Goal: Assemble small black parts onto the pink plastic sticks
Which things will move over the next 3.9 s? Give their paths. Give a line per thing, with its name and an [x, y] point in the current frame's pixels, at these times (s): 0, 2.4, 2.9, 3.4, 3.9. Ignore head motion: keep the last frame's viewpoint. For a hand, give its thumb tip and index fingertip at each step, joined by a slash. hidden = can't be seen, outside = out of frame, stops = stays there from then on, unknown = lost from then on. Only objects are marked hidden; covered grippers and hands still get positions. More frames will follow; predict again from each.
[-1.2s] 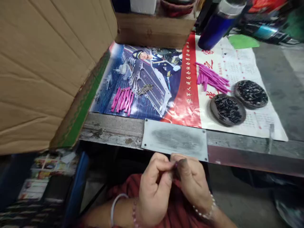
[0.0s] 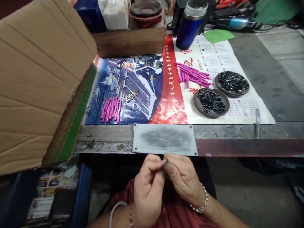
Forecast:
pink plastic stick: [165, 161] hidden [170, 164] [174, 173] hidden

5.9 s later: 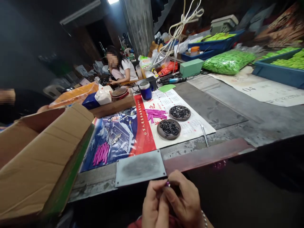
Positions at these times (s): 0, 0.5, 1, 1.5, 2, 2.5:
pink plastic stick: [168, 184] [162, 187] [150, 184] [143, 184] [141, 189] [139, 189]
right hand: [170, 184]/[170, 193] [162, 187]/[164, 185] [159, 172]/[155, 177] [145, 181]/[145, 190] [144, 182]/[144, 189] [142, 183]/[141, 190]

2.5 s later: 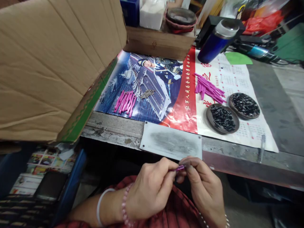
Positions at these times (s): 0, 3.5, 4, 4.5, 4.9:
pink plastic stick: hidden [251, 61] [172, 147] [169, 153] [167, 158]
left hand: [174, 174]/[182, 172] [262, 61]/[239, 69] [175, 148]/[169, 151] unknown

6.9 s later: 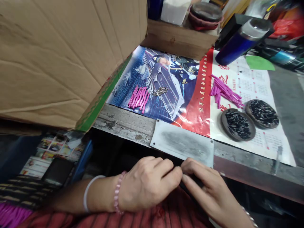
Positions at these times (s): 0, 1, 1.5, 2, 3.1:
pink plastic stick: [177, 170] [171, 161] [175, 163] [172, 164] [174, 170]
left hand: [176, 175]/[180, 171] [164, 163]/[170, 164] [168, 166]/[174, 165] [167, 166]/[170, 168] [170, 174]/[170, 178]

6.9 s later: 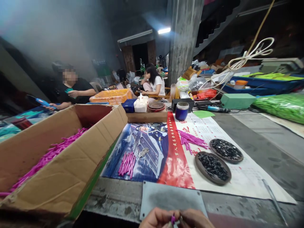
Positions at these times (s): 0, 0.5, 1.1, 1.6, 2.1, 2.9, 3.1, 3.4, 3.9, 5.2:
pink plastic stick: hidden hidden [166, 218] [169, 220] outside outside outside outside outside hidden

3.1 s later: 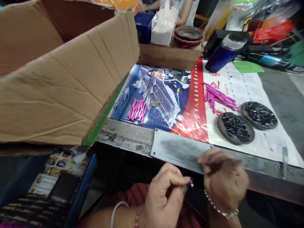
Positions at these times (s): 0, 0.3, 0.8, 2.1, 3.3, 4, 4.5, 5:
pink plastic stick: [190, 182] [186, 182] [180, 178] hidden [185, 175] [190, 178] [193, 180] [193, 177]
left hand: [183, 180]/[189, 188] [180, 181]/[187, 188] [172, 179]/[182, 170] [169, 151]/[171, 156] [181, 179]/[181, 172] unknown
right hand: [213, 162]/[202, 171] [187, 166]/[210, 155] [211, 161]/[218, 154] [212, 167]/[213, 168] [193, 172]/[188, 172] unknown

